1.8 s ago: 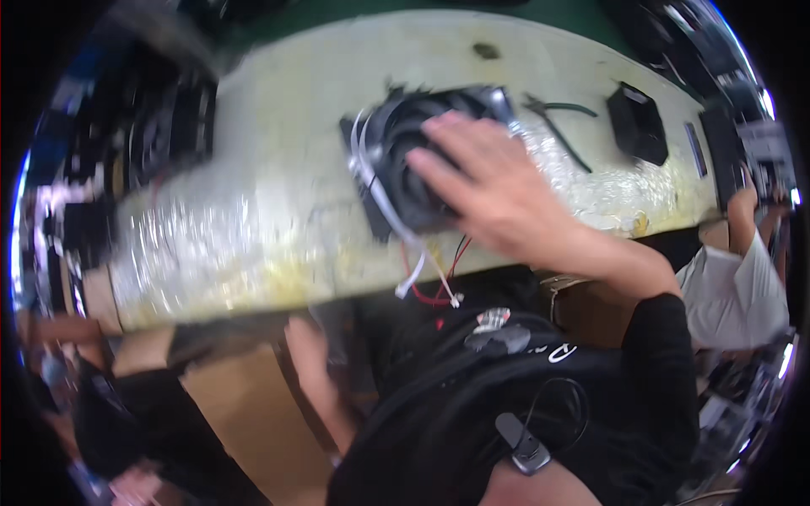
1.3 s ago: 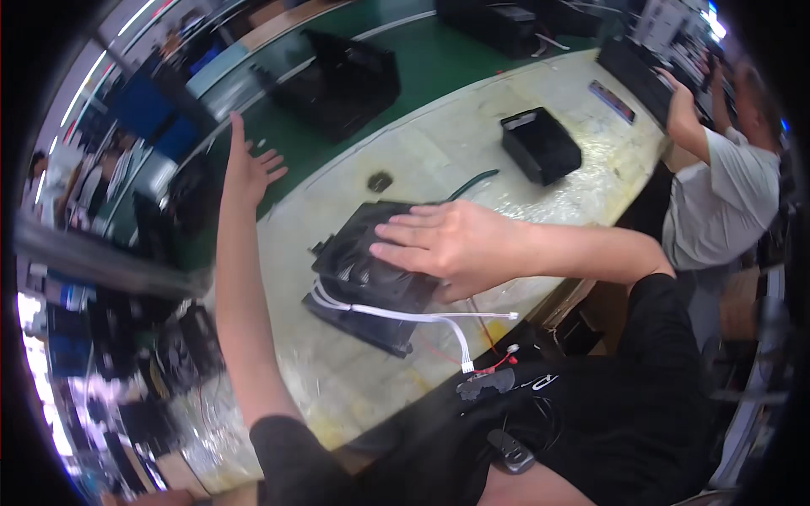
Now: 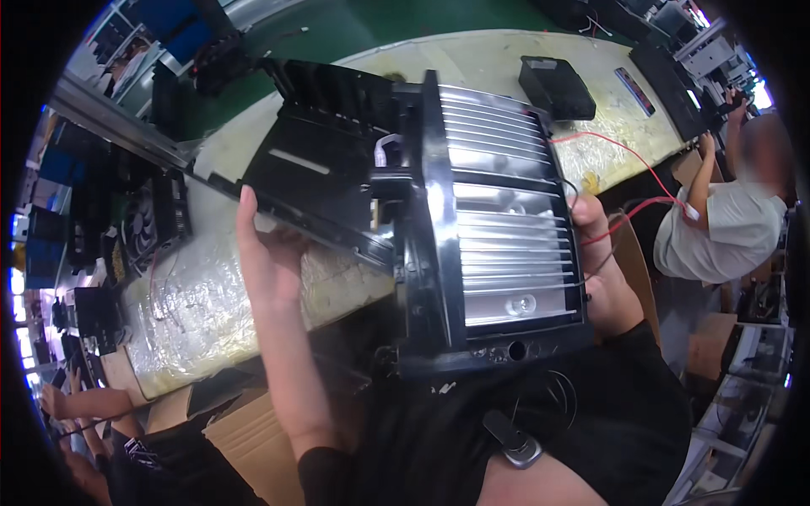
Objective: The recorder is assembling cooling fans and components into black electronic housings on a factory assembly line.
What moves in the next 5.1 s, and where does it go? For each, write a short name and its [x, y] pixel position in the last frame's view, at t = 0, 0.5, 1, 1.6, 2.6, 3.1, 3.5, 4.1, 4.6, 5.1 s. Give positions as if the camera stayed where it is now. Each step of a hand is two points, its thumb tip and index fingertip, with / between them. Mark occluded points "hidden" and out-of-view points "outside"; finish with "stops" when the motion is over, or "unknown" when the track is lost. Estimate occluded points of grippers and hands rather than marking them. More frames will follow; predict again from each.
black fan and heatsink module: [487, 221] [475, 199] [448, 197] [443, 203] [383, 177] outside outside stops
black plastic housing shell: [323, 164] [338, 168] [345, 171] [343, 180] [353, 164] outside outside stops
black fan and heatsink module: [221, 63] [221, 63] [221, 63] [221, 63] [221, 63] [221, 63] [221, 63] outside [259, 34] [412, 173]
left hand: [246, 197]/[268, 192] [294, 234]/[284, 217] [297, 243]/[286, 224] [273, 248]/[298, 220] [309, 252]/[321, 227] outside [256, 19]/[229, 59] [281, 18]/[246, 38] [314, 151]/[204, 82] [403, 273]/[314, 226]
right hand: [585, 196]/[517, 195] [524, 171]/[468, 180] [498, 178]/[448, 176] [488, 191]/[451, 185] [448, 94]/[424, 119] outside outside outside [348, 64]/[273, 8] [466, 173]/[397, 43]

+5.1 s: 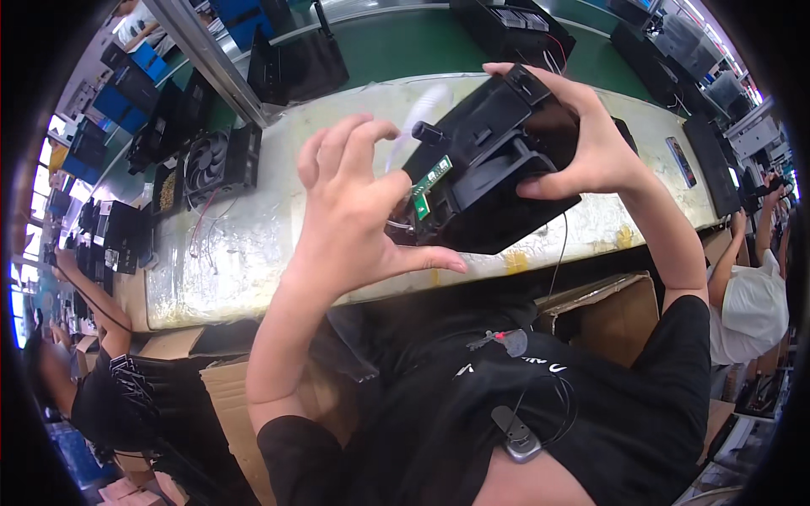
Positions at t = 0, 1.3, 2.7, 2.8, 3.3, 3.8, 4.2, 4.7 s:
black fan and heatsink module: [500, 164] [421, 179] [423, 189] stops
thin black cable tie: hidden hidden [596, 85] [570, 88] [355, 154] [338, 168] [344, 168] hidden
left hand: [455, 261]/[391, 200] [366, 199]/[358, 183] [371, 194]/[361, 175] [366, 196]/[360, 181] [375, 199]/[383, 197] [344, 189]/[369, 188] [350, 192]/[372, 193] [365, 211]/[366, 195]
right hand: [528, 186]/[493, 72] [614, 131]/[612, 126] [615, 110]/[615, 103] [553, 115]/[552, 107] [372, 181]/[372, 181] [390, 195]/[366, 194] [386, 195]/[368, 188] [361, 136]/[365, 140]

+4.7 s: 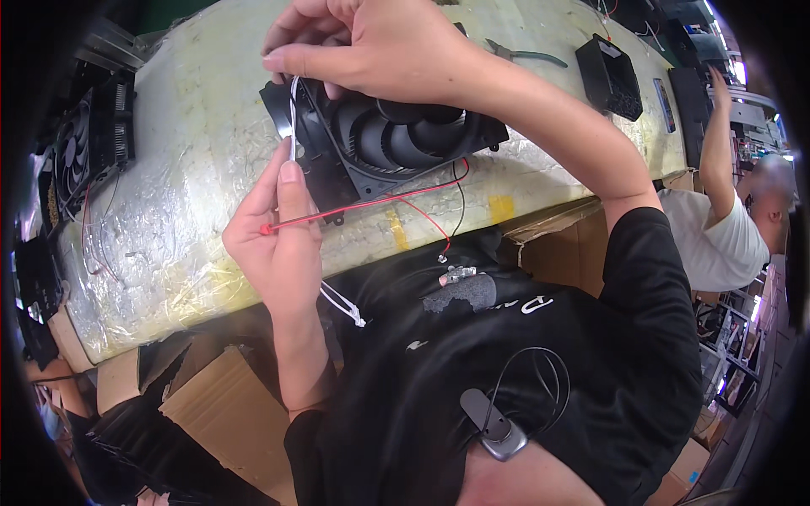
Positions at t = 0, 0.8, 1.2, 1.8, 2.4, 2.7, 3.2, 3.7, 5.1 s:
green-handled cutting pliers: [521, 54] [521, 54] [521, 54] [521, 54] [521, 54] [521, 54] [521, 54] [521, 54] [379, 110]
thin black cable tie: hidden hidden hidden [300, 150] [299, 145] [299, 143] [300, 140] [297, 156] [273, 141]
left hand: [291, 169]/[289, 139] [311, 189]/[307, 159] [302, 202]/[298, 164] [296, 172]/[312, 153] [304, 170]/[285, 130] [307, 169]/[285, 134] [311, 159]/[290, 132] [316, 170]/[310, 155] [292, 154]/[287, 153]
right hand: [274, 54]/[281, 58] [321, 128]/[318, 119] [317, 142]/[315, 124] [320, 135]/[317, 124] [318, 129]/[314, 120] [322, 132]/[313, 123] [324, 136]/[316, 122] [339, 174]/[351, 162] [403, 143]/[406, 130]

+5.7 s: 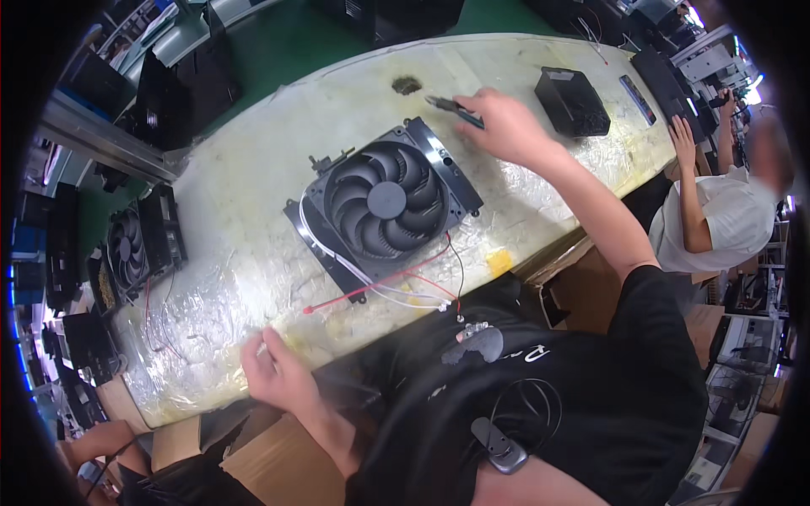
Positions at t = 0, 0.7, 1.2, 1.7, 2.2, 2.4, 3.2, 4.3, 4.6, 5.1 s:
black fan and heatsink module: [383, 205] [383, 205] [383, 205] [415, 207] [411, 193] [418, 207] [405, 127] [470, 91] [526, 137] [589, 203]
black plastic housing shell: [184, 99] [184, 99] [184, 99] [184, 99] [184, 99] [184, 99] [184, 99] [257, 37] [311, 47] [402, 159]
black plastic housing shell: [399, 18] [382, 13] [519, 114] [628, 271] [571, 298] [548, 294] hidden hidden hidden hidden
left hand: [264, 334]/[263, 333] [332, 381]/[329, 383] [227, 327]/[229, 313] [321, 193]/[312, 196] [315, 202]/[306, 193] [327, 231]/[299, 208] [318, 171]/[298, 149] [213, 52]/[206, 66] [234, 53]/[200, 38] [456, 380]/[352, 236]
right hand: [464, 122]/[458, 98] [365, 19]/[380, 12] unknown

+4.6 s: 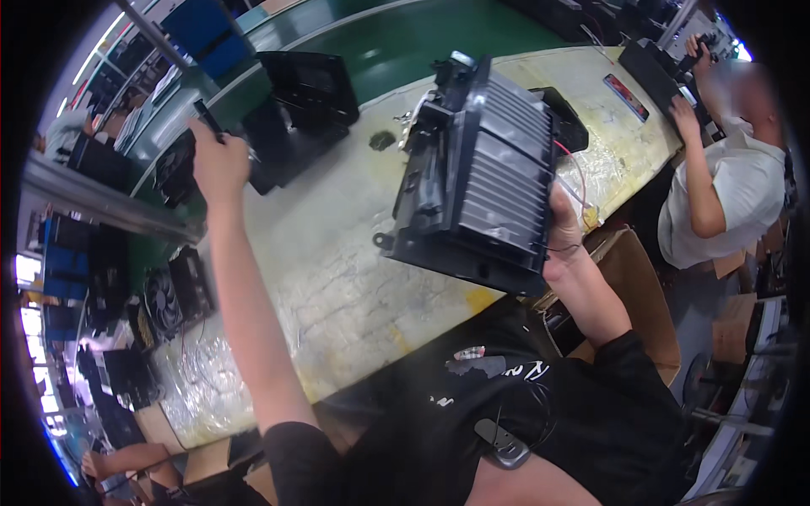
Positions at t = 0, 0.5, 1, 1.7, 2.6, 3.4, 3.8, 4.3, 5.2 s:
black fan and heatsink module: [481, 177] [513, 268] [349, 243] [614, 387] [503, 205] [435, 269] [410, 249] [409, 238] [387, 242]
black plastic housing shell: [289, 120] [322, 249] [322, 249] [322, 249] [322, 249] [313, 254] [317, 243] [318, 244] [376, 228]
left hand: [224, 135]/[193, 122] [387, 411]/[309, 303] [214, 350]/[245, 249] [268, 351]/[307, 260] [222, 297]/[187, 274] [300, 304]/[272, 287] [307, 316]/[281, 287] [302, 314]/[287, 283] [310, 327]/[329, 293]
right hand: [556, 185]/[492, 164] [561, 266]/[483, 204] [494, 277]/[479, 258] [642, 227]/[494, 93] [573, 185]/[515, 172] [486, 215]/[458, 217] [459, 209]/[430, 229] [455, 205]/[435, 220] [563, 126]/[569, 118]

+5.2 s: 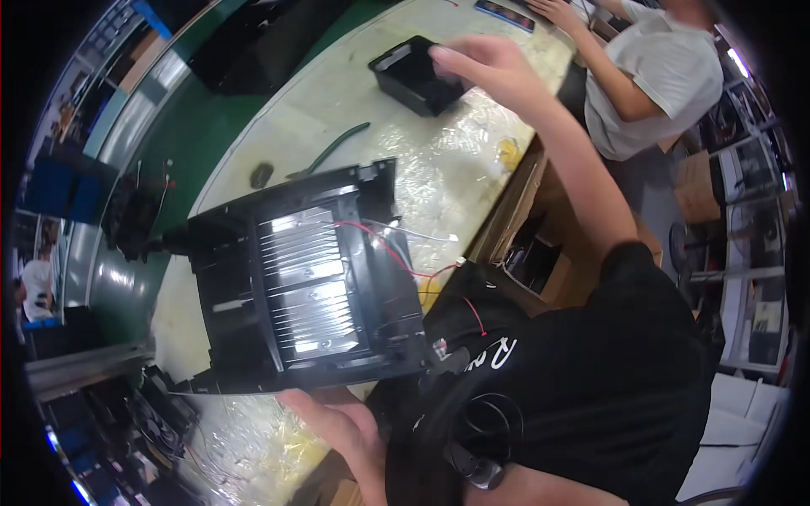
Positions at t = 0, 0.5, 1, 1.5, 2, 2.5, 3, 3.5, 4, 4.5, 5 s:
black fan and heatsink module: [308, 285] [296, 317] [300, 353] [305, 339] [160, 338] [80, 275] [108, 275] [111, 245] stops
black plastic housing shell: [285, 285] [272, 321] [280, 352] [273, 346] [173, 341] [96, 284] [126, 283] [125, 268] stops
black fan and heatsink module: [130, 213] [130, 213] [130, 213] [130, 213] [130, 213] [130, 213] [130, 213] [170, 155] [167, 92] [248, 278] [270, 333]
small black parts bin: [418, 76] [360, 98] [321, 164] [328, 169] stops
left hand: [280, 402]/[284, 355] [268, 403]/[275, 359] [262, 433]/[267, 370] [309, 419]/[309, 377] [174, 389]/[158, 355] [73, 296]/[78, 310] [107, 269]/[99, 297] [99, 263]/[83, 265] [149, 182]/[117, 188] [243, 401]/[256, 400] [272, 384]/[262, 372]
right hand: [435, 77]/[441, 64] [361, 77]/[361, 62] [299, 145]/[300, 130] [284, 247]/[292, 281] [149, 239]/[162, 257] [86, 229]/[88, 239] [105, 220]/[112, 218] [146, 145]/[161, 152] [148, 66]/[155, 76] [261, 263]/[268, 257] [315, 359]/[302, 353]

